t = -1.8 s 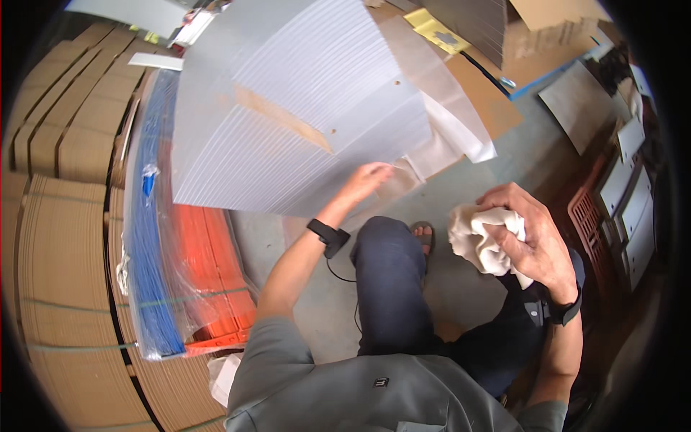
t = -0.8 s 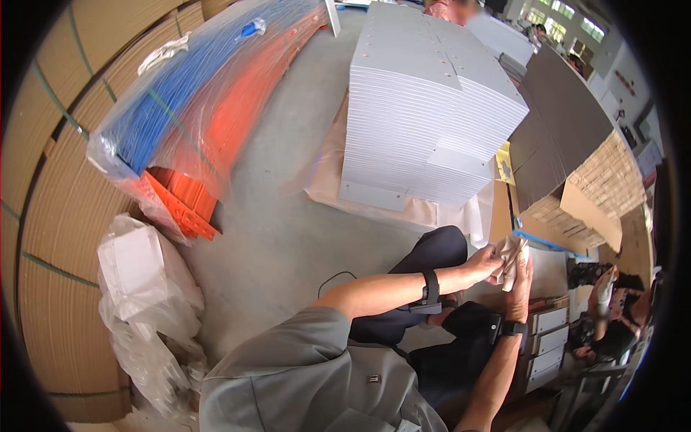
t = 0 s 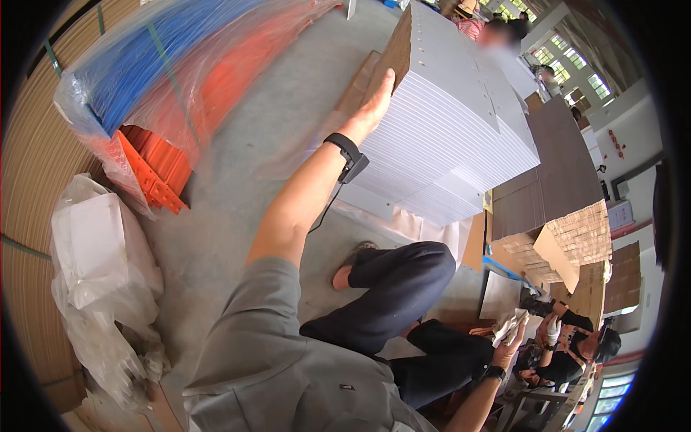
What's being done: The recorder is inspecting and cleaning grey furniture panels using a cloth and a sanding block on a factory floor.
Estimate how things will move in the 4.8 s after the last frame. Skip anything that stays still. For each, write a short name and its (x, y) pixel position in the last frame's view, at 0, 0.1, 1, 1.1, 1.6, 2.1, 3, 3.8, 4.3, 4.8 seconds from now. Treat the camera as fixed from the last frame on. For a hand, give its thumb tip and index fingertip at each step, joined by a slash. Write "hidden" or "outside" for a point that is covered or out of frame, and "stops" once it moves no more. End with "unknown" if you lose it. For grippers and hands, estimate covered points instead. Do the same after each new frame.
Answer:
off-white cloth: (510, 326) (506, 321) (498, 301) (492, 276) (448, 206) (435, 190) (433, 187) (448, 186) (457, 187) (472, 178)
left hand: (390, 71)/(390, 78) (392, 72)/(390, 82) (371, 58)/(373, 62) (375, 55)/(376, 62) (383, 55)/(389, 65) (381, 61)/(382, 66) (382, 61)/(383, 66) unknown
right hand: (524, 323)/(519, 312) (523, 316)/(518, 306) (508, 291)/(512, 279) (507, 255)/(499, 247) (459, 181)/(467, 162) (446, 168)/(456, 152) (445, 166)/(452, 151) (458, 161)/(468, 145) (465, 161)/(473, 147) (478, 150)/(476, 154)

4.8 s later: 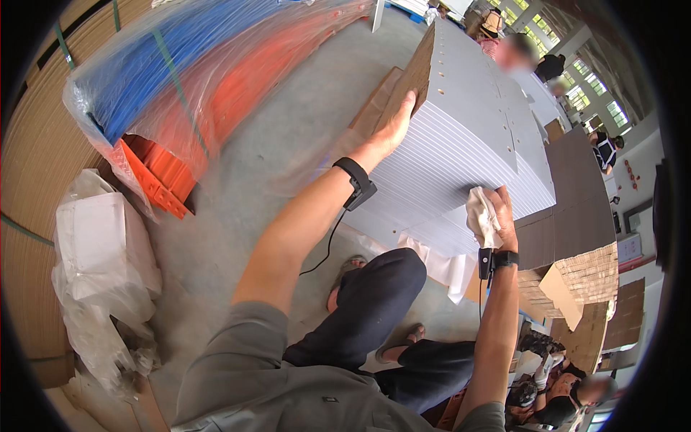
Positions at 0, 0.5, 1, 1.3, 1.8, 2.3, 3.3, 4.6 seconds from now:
off-white cloth: (482, 216) (481, 214) (474, 226) (472, 227) (480, 296) (482, 339) (460, 404) (474, 431)
left hand: (410, 94)/(414, 95) (408, 93)/(410, 94) (397, 99)/(406, 103) (366, 96)/(385, 100) (355, 247)/(360, 252) (384, 277)/(386, 280) (462, 402)/(464, 397) (500, 362)/(494, 360)
right hand: (491, 187)/(489, 190) (489, 187)/(486, 189) (478, 200)/(480, 199) (475, 202)/(476, 200) (487, 279)/(486, 266) (491, 330)/(494, 321) (469, 405)/(470, 404) (476, 430)/(485, 431)

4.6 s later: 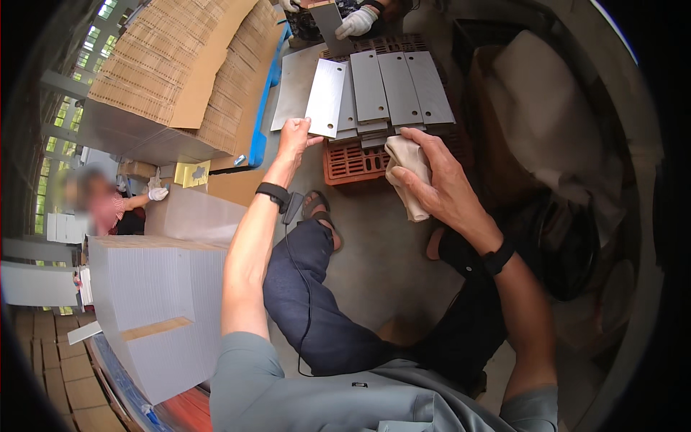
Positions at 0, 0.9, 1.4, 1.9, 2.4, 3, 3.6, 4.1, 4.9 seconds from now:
off-white cloth: (408, 173) (419, 150) (370, 213) (308, 225) (367, 108) (322, 274) (324, 224) (339, 258) (340, 249)
small grey panel with two holes: (326, 98) (333, 222) (316, 246) (278, 243) (265, 226) (252, 209) (232, 224) (212, 219) (220, 227)
left hand: (311, 118)/(316, 122) (302, 269)/(301, 243) (296, 243)/(322, 215) (263, 221)/(327, 209) unknown
right hand: (402, 173)/(410, 133) (421, 121)/(406, 107) (327, 193)/(328, 154) (328, 218)/(303, 204) (357, 99)/(368, 62) (332, 273)/(314, 265) (317, 224)/(319, 197) (322, 243)/(328, 228) (305, 231)/(318, 205)

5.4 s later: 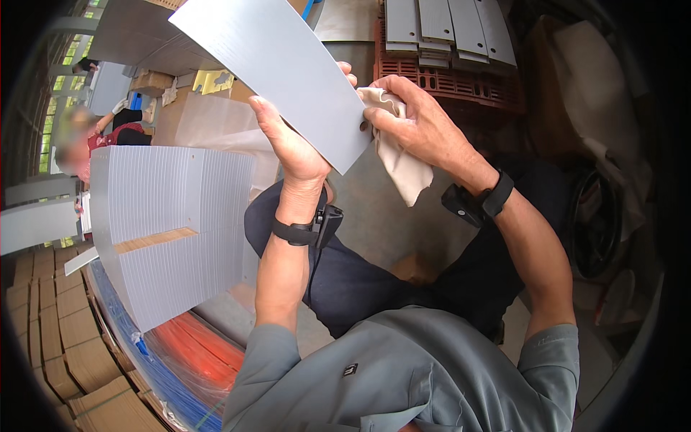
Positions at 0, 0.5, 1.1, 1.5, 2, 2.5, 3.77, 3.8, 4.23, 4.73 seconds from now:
off-white cloth: (398, 148) (398, 149) (397, 150) (401, 110) (386, 225) (414, 128) (418, 50) (437, 44) (422, 51) (382, 224)
small grey panel with two holes: (285, 71) (286, 73) (289, 72) (291, 77) (283, 80) (303, 78) (395, 128) (402, 124) (388, 120) (330, 100)
left hand: (242, 102)/(311, 54) (243, 102)/(308, 54) (245, 99)/(315, 57) (244, 94)/(311, 52) (238, 87)/(300, 50) (256, 82)/(320, 46) (367, 108)/(372, 111) (373, 112)/(376, 115) (365, 111)/(371, 114) (303, 97)/(312, 92)
right hand: (372, 115)/(376, 98) (366, 117)/(374, 102) (367, 119)/(374, 102) (387, 86)/(388, 69) (394, 217)/(381, 219) (407, 120)/(396, 96) (413, 33)/(409, 18) (427, 23)/(423, 9) (412, 19)/outside (375, 216)/(372, 207)

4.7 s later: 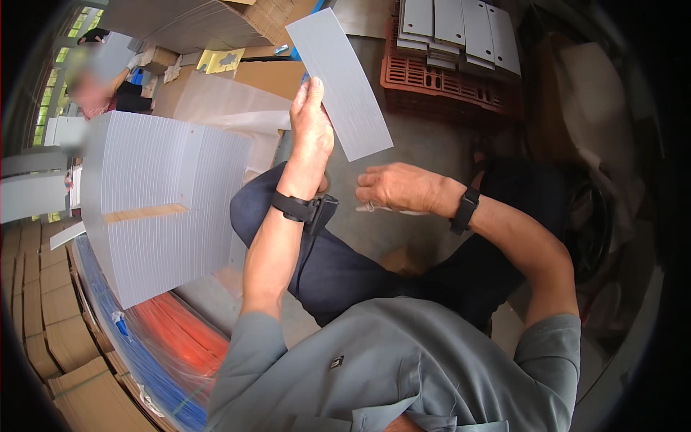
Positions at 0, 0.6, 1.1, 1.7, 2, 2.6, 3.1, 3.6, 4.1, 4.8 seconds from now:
off-white cloth: (380, 208) (385, 118) (386, 202) (308, 232) (302, 223) (318, 82) (286, 80) stops
small grey panel with two holes: (341, 84) (315, 79) (282, 100) (207, 161) (199, 163) (218, 105) (235, 102) (233, 106) (231, 109) (213, 102)
blue sanding block: (281, 49) (281, 49) (281, 49) (281, 49) (281, 49) (281, 49) (281, 49) (290, 49) (290, 61) (279, 90)
left hand: (316, 78)/(324, 75) (294, 79)/(304, 72) (262, 100)/(275, 87) (200, 135)/(212, 93) (177, 152)/(203, 107) (181, 103)/(216, 86) (204, 89)/(234, 74) (204, 90)/(233, 74) (201, 93)/(226, 77) (195, 84)/(217, 73)
right hand: (374, 200)/(372, 191) (383, 108)/(377, 92) (372, 193)/(364, 184) (280, 196)/(277, 199) (272, 179)/(276, 183) (294, 68)/(298, 67) (287, 58)/(287, 49) (296, 48)/(290, 47) (295, 60)/(290, 54) (280, 101)/(282, 83)

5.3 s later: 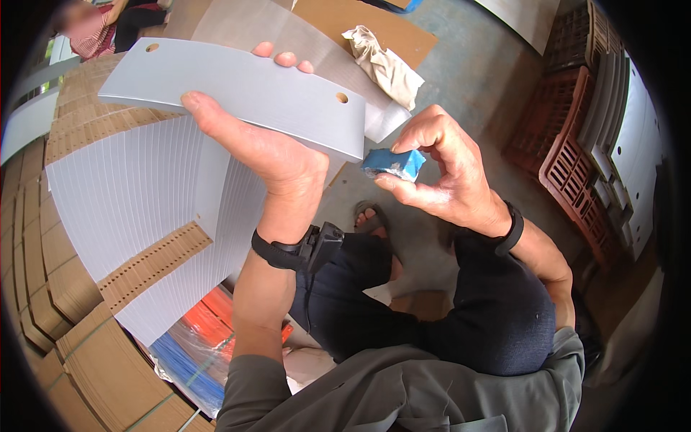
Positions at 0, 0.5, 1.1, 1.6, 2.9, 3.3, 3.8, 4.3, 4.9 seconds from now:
off-white cloth: (382, 66) (382, 66) (382, 66) (382, 66) (382, 66) (382, 66) (371, 60) (314, 294) outside
small grey panel with two holes: (238, 92) (270, 89) (297, 82) (268, 74) (200, 195) stops
blue sanding block: (393, 164) (418, 157) (410, 7) outside stops
left hand: (176, 107)/(232, 50) (204, 87)/(262, 45) (232, 78)/(298, 38) (246, 79)/(295, 52) (255, 178)/(271, 147) (359, 237)/(391, 224) (379, 241)/(407, 227) (407, 191)/(352, 142) (438, 303)/(484, 249)
right hand: (384, 187)/(402, 150) (406, 173)/(425, 139) (410, 8)/(413, 3) (413, 14)/(398, 13) (267, 121)/(246, 95) (386, 87)/(376, 52) (406, 71)/(416, 54) (468, 192)/(465, 149) (409, 377)/(451, 321)

